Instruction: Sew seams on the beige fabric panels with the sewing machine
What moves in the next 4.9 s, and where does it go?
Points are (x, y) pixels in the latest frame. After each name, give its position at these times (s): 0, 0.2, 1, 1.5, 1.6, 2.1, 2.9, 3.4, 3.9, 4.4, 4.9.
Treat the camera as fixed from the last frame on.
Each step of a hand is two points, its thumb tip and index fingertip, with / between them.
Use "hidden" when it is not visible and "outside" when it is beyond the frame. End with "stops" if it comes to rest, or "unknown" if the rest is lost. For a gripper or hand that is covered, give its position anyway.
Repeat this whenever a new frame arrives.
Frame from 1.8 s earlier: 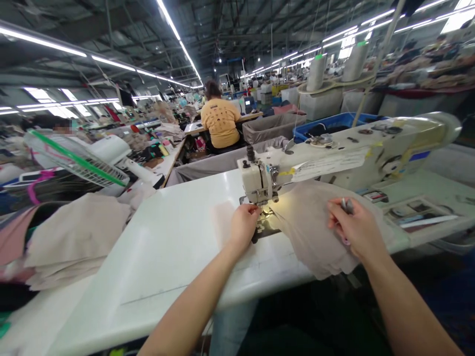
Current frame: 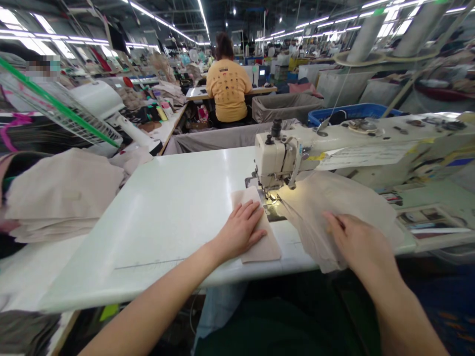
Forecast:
folded beige fabric panel: (257, 229) (255, 227) (254, 200) (255, 200) (254, 200) (255, 199) (254, 195) (254, 192) (251, 185) (250, 180) (247, 176)
small dark thread snips: (340, 223) (296, 247) hidden hidden hidden hidden hidden hidden hidden hidden hidden
left hand: (264, 232)/(265, 211) (261, 233)/(266, 211) (262, 203)/(265, 194) (262, 202)/(265, 194) (263, 203)/(265, 194) (262, 202)/(264, 194) (268, 228)/(272, 223) (265, 224)/(269, 219) (263, 215)/(265, 213) (260, 208)/(266, 206) (260, 203)/(267, 200)
right hand: (320, 215)/(326, 229) (291, 242)/(279, 234) (274, 224)/(268, 223) (273, 223)/(267, 220) (273, 223)/(267, 220) (274, 223)/(268, 221) (275, 227)/(268, 218) (273, 221)/(267, 216) (271, 213)/(267, 210) stops

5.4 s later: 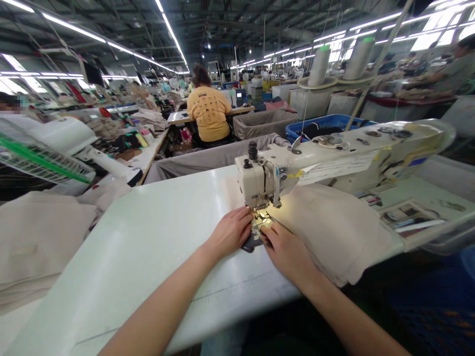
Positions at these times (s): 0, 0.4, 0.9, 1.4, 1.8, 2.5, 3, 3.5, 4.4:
folded beige fabric panel: (235, 198) (232, 197) (234, 248) (233, 257) (231, 249) (231, 248) (230, 245) (227, 244) (223, 220)
left hand: (251, 226)/(257, 218) (250, 225)/(255, 215) (252, 234)/(254, 234) (254, 245)/(263, 238) (252, 238)/(261, 229) (251, 239)/(261, 227) (254, 240)/(261, 232) (264, 257)/(269, 248) (254, 227)/(258, 224)
right hand: (265, 238)/(262, 233) (265, 238)/(261, 234) (268, 239)/(264, 237) (266, 254)/(265, 254) (264, 248)/(261, 246) (264, 247)/(261, 243) (265, 246)/(260, 240) (271, 251)/(262, 242) (262, 239)/(259, 236)

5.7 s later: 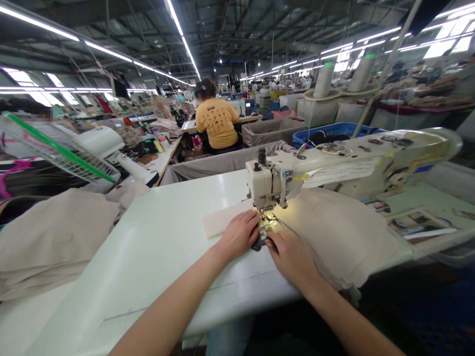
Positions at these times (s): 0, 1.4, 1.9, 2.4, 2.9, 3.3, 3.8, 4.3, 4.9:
folded beige fabric panel: (229, 218) (251, 253) (237, 244) (236, 235) (235, 235) (235, 233) (235, 232) (233, 213) (233, 212)
small dark thread snips: hidden (288, 271) (283, 259) (278, 250) (278, 250) (277, 248) (278, 249) (276, 245) (274, 241)
left hand: (258, 230)/(263, 221) (223, 237)/(220, 235) (265, 244)/(273, 234) (263, 236)/(271, 226) (262, 236)/(270, 226) (263, 235)/(269, 225) (268, 247)/(267, 248) (262, 225)/(262, 227) (261, 226)/(265, 221)
right hand: (269, 242)/(267, 240) (290, 270)/(275, 268) (290, 259)/(269, 249) (282, 247)/(268, 242) (282, 248)/(268, 244) (280, 247)/(268, 243) (281, 248)/(268, 243) (271, 231)/(264, 230) (274, 239)/(266, 233)

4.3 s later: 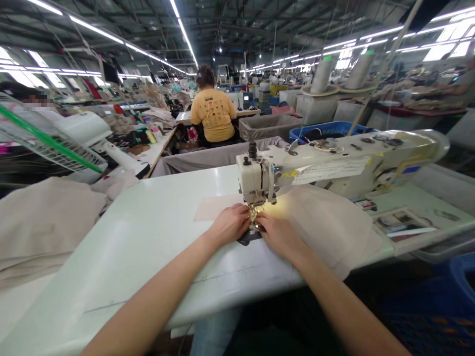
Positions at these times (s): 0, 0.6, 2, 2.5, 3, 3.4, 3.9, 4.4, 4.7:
folded beige fabric panel: (223, 209) (223, 205) (260, 256) (255, 240) (248, 235) (238, 236) (219, 245) (222, 173) (222, 173)
small dark thread snips: (264, 241) (263, 237) (265, 244) (263, 231) (268, 247) (269, 248) (271, 247) (317, 236) (318, 246)
left hand: (252, 221)/(251, 223) (251, 222)/(255, 217) (254, 243)/(256, 240) (249, 227)/(253, 222) (249, 235)/(255, 226) (252, 239)/(255, 226) (245, 251)/(248, 231) (232, 220)/(238, 207) (255, 244)/(258, 243)
right hand: (260, 227)/(253, 225) (262, 234)/(255, 229) (266, 243)/(257, 240) (265, 232)/(261, 231) (270, 247)/(264, 244) (271, 246)/(263, 242) (274, 246)/(263, 236) (302, 230)/(296, 226) (306, 245)/(313, 247)

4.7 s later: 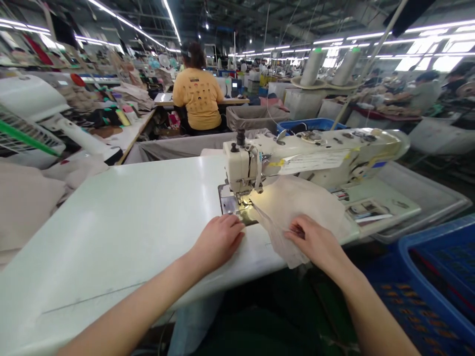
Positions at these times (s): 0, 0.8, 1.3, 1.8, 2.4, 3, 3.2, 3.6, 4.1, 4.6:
beige fabric panel: (295, 218) (303, 220) (225, 242) (224, 236) (217, 237) (221, 241) (221, 243) (222, 243) (222, 242) (218, 240)
small dark thread snips: (298, 232) (346, 232) (302, 235) (266, 237) (262, 237) (262, 239) (262, 240) (264, 240) (264, 240) (263, 237)
left hand: (240, 232)/(243, 232) (281, 232)/(289, 231) (186, 257)/(199, 252) (191, 240)/(189, 255) (184, 243)/(172, 221) (188, 250)/(196, 245) (188, 251)/(195, 245) (187, 250)/(195, 244) (186, 247)/(195, 244) (187, 243)/(194, 243)
right hand: (288, 232)/(294, 234) (325, 219)/(320, 225) (256, 312)/(243, 255) (251, 232)/(261, 234) (246, 234)/(244, 234) (246, 236)/(245, 236) (247, 237)/(246, 238) (248, 239)/(247, 239) (248, 238)/(248, 235) (250, 232)/(247, 237)

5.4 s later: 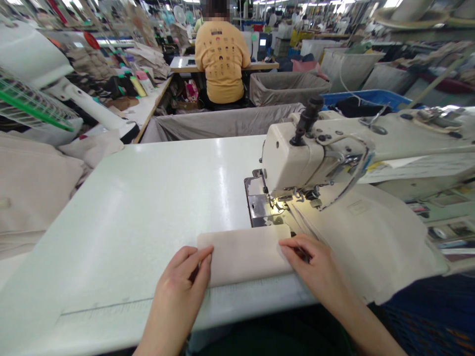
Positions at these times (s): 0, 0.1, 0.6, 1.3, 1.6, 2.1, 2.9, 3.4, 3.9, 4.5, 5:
beige fabric panel: (246, 255) (246, 255) (249, 252) (258, 208) (258, 205) (258, 202) (256, 191) (249, 181) (231, 219) (233, 232) (230, 204)
small dark thread snips: (303, 254) (303, 254) (297, 255) (281, 249) (280, 246) (277, 240) (277, 235) (279, 236) (288, 239) (284, 247) (277, 222)
left hand: (210, 257)/(215, 251) (209, 256)/(215, 251) (211, 251)/(217, 248) (261, 198)/(262, 187) (263, 196)/(264, 185) (261, 193)/(264, 186) (268, 227)/(273, 228) (265, 218)/(274, 210) (274, 243)/(273, 234) (276, 257)/(283, 244) (272, 221)/(271, 218)
right hand: (285, 246)/(279, 249) (285, 246)/(279, 249) (289, 250)/(281, 248) (277, 246)/(274, 238) (275, 243)/(273, 236) (273, 239)/(274, 236) (277, 230)/(269, 220) (278, 236)/(269, 222) (286, 238)/(276, 224) (285, 244)/(276, 237) (278, 223)/(273, 215)

